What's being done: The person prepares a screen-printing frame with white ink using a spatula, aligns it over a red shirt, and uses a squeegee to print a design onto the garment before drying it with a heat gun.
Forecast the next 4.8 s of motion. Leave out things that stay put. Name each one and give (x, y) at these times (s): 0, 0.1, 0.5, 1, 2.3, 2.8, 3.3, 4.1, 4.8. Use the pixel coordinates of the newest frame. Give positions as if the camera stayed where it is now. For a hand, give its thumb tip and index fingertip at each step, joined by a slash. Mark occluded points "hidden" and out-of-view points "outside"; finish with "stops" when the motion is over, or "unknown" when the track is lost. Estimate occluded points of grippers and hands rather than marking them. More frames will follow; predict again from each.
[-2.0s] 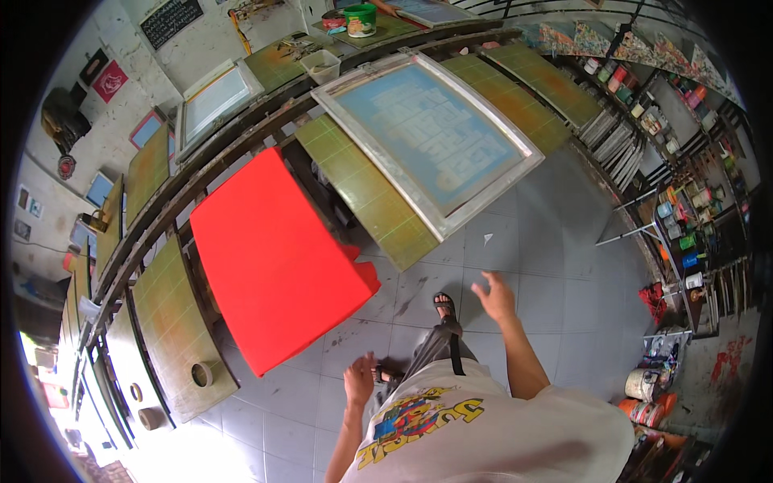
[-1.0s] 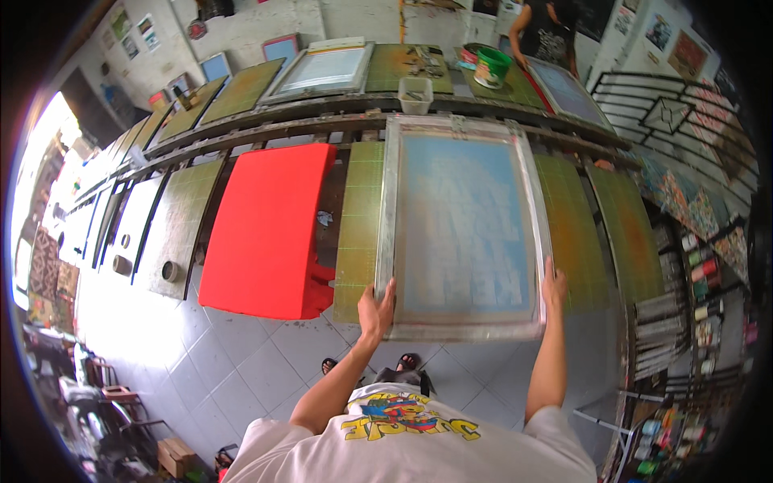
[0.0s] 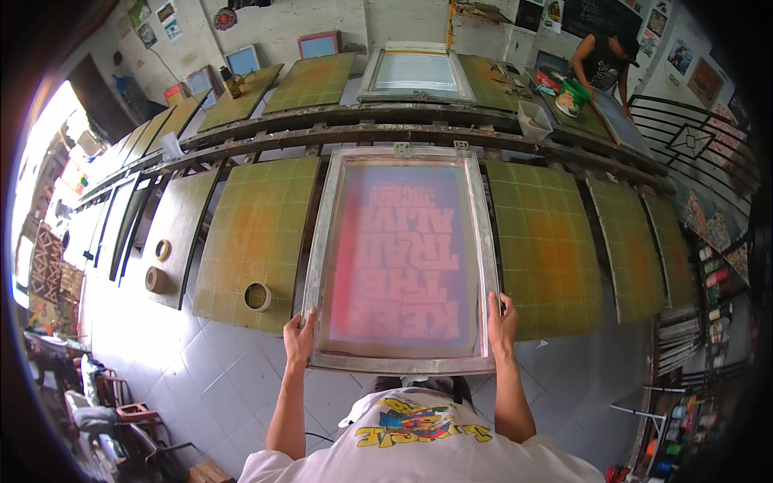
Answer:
left hand: (313, 310)/(309, 327) (312, 306)/(310, 323) (314, 296)/(310, 302) (306, 277)/(303, 270) (595, 435)/(593, 432) (630, 461)/(630, 458) (635, 479)/(630, 480) (647, 474)/outside (650, 480)/outside
right hand: (491, 294)/(496, 296) (489, 289)/(496, 292) (488, 284)/(494, 289) (487, 299)/(500, 287) (524, 469)/(518, 471) outside outside outside unknown

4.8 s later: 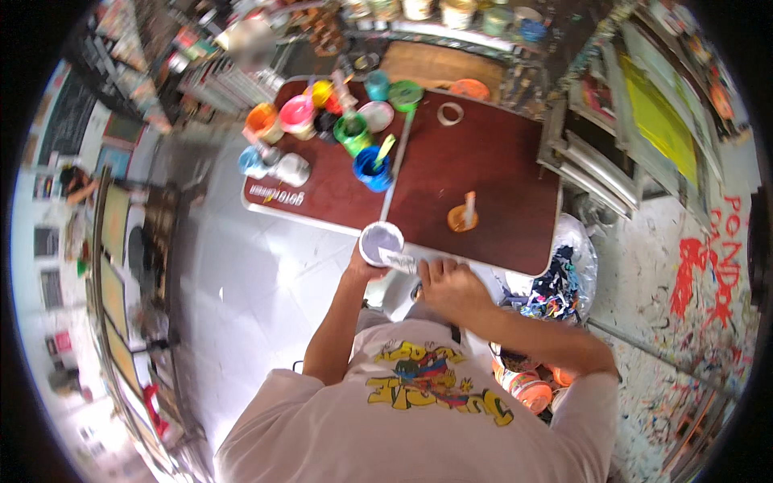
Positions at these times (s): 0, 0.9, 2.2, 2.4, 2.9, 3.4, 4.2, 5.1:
white plastic ink cup: (380, 245) (248, 424) (187, 452) (186, 462) (171, 465) (146, 449) (127, 425) (115, 397)
long metal spatula with wooden handle: (408, 263) (264, 400) (178, 440) (180, 446) (168, 447) (151, 439) (138, 420) (123, 384)
left hand: (372, 229)/(387, 230) (241, 410)/(245, 389) (196, 460)/(192, 447) (195, 469)/(191, 458) (176, 470)/(175, 462) (145, 454)/(146, 446) (124, 426)/(126, 420) (113, 392)/(120, 396)
right hand: (426, 288)/(429, 263) (268, 403)/(273, 389) (177, 430)/(175, 432) (178, 440)/(177, 440) (167, 444)/(165, 442) (150, 436)/(155, 438) (139, 420)/(142, 420) (125, 387)/(128, 384)

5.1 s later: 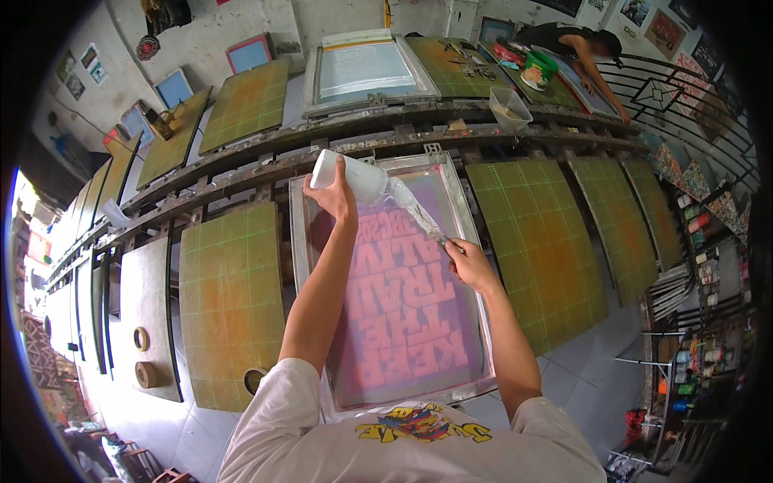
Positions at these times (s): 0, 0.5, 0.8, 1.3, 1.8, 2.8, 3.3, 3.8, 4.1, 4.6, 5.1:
white plastic ink cup: (350, 179) (346, 174) (342, 178) (318, 194) (294, 197) (292, 199) (299, 195) (320, 157) (320, 151) (333, 152) (318, 157)
long metal spatula with wooden handle: (425, 221) (449, 214) (446, 221) (407, 226) (362, 233) (430, 222) (455, 245) (410, 215) (402, 195) (379, 236) (387, 243)
left hand: (342, 158)/(311, 174) (338, 156)/(306, 172) (328, 161)/(300, 177) (297, 179)/(281, 198) (274, 183)/(263, 201) (270, 188)/(260, 206) (279, 177)/(267, 194) (306, 129)/(302, 134) (310, 121)/(302, 125) (330, 119)/(318, 124) (310, 132)/(278, 136)
right hand: (447, 244)/(443, 246) (462, 240)/(467, 228) (452, 250)/(458, 236) (412, 253)/(418, 242) (368, 262)/(374, 252) (448, 253)/(444, 234) (469, 274)/(471, 256) (446, 262)/(442, 235) (430, 231)/(427, 206) (396, 248)/(383, 256) (410, 258)/(391, 262)

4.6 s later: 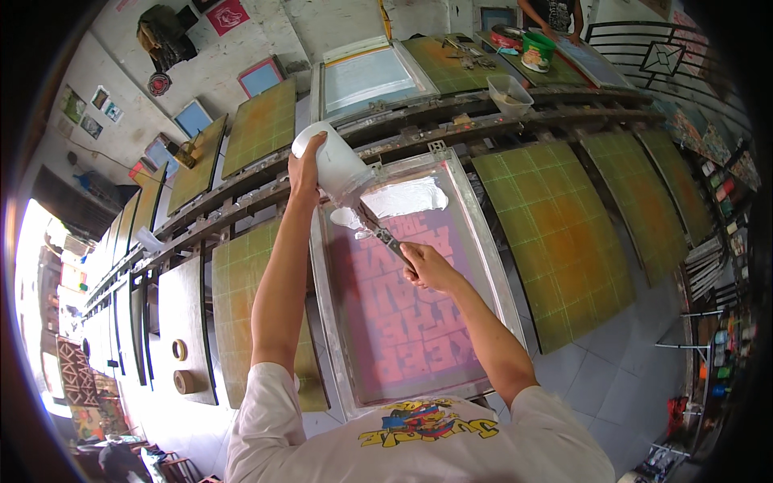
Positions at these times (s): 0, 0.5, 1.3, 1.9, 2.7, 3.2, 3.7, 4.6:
white plastic ink cup: (333, 163) (321, 170) (336, 167) (315, 188) (285, 207) (298, 204) (312, 210) (302, 233)
long metal spatula with wooden handle: (386, 237) (394, 243) (462, 214) (427, 224) (367, 237) (450, 217) (460, 246) (453, 275)
left hand: (323, 134)/(317, 139) (308, 148)/(283, 155) (334, 153)/(295, 159) (310, 175)/(274, 192) (274, 195)/(246, 216) (289, 192)/(259, 210) (304, 198)/(271, 215) (274, 222)/(276, 233)
right hand: (404, 247)/(393, 255) (417, 254)/(400, 260) (470, 241)/(474, 226) (430, 253)/(434, 239) (394, 258)/(386, 242) (469, 244)/(466, 227) (469, 276)/(473, 269) (473, 308)/(469, 303)

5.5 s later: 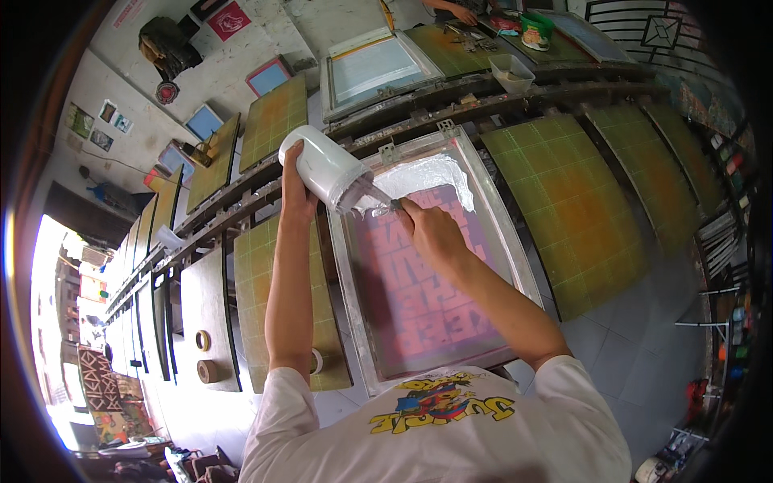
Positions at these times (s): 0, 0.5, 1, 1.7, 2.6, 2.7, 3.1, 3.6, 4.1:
white plastic ink cup: (326, 168) (331, 173) (313, 194) (334, 190) (348, 182) (346, 185) (339, 191) (351, 201) (341, 212)
long metal spatula with wooden handle: (384, 198) (379, 237) (436, 238) (418, 206) (450, 200) (454, 206) (470, 209) (480, 237) (487, 263)
left hand: (296, 144)/(312, 139) (295, 152)/(315, 142) (288, 182)/(293, 188) (315, 179)/(296, 197) (329, 169)/(311, 182) (327, 170)/(309, 184) (316, 180)/(306, 195) (327, 191)/(317, 202) (317, 204)/(311, 215)
right hand: (402, 214)/(407, 208) (396, 236)/(380, 252) (460, 252)/(451, 256) (440, 226)/(441, 213) (464, 231)/(455, 210) (470, 229)/(465, 209) (479, 241)/(481, 222) (486, 265)/(493, 254) (506, 297)/(508, 283)

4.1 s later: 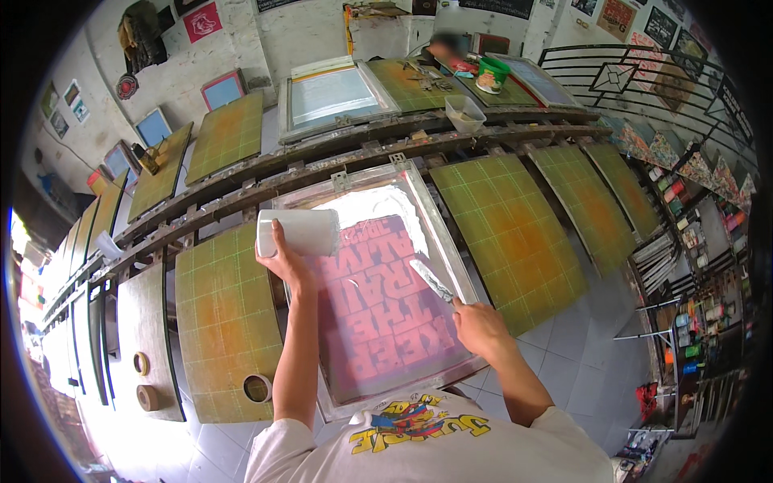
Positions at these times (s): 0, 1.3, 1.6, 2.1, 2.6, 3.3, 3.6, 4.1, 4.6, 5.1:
white plastic ink cup: (298, 233) (262, 229) (265, 210) (332, 257) (520, 353) (623, 405) (652, 389) (676, 374) (680, 359) (673, 359)
long metal spatula with wooden handle: (438, 287) (335, 277) (365, 308) (423, 329) (596, 389) (633, 420) (661, 405) (683, 383) (685, 366) (678, 362)
left hand: (277, 223)/(266, 233) (236, 220)/(228, 238) (241, 197)/(228, 211) (289, 234)/(315, 228) (499, 329)/(524, 331) (627, 390)/(626, 403) (655, 374)/(652, 389) (678, 366)/(675, 379) (683, 351)/(680, 364) (674, 355)/(674, 363)
right hand: (457, 318)/(458, 306) (349, 309)/(352, 305) (393, 327)/(387, 322) (456, 355)/(461, 335) (624, 382)/(631, 364) (654, 454)/(654, 455) (632, 455)/(633, 465) (564, 444)/(555, 444) (618, 453)/(612, 453) (625, 430)/(618, 435)

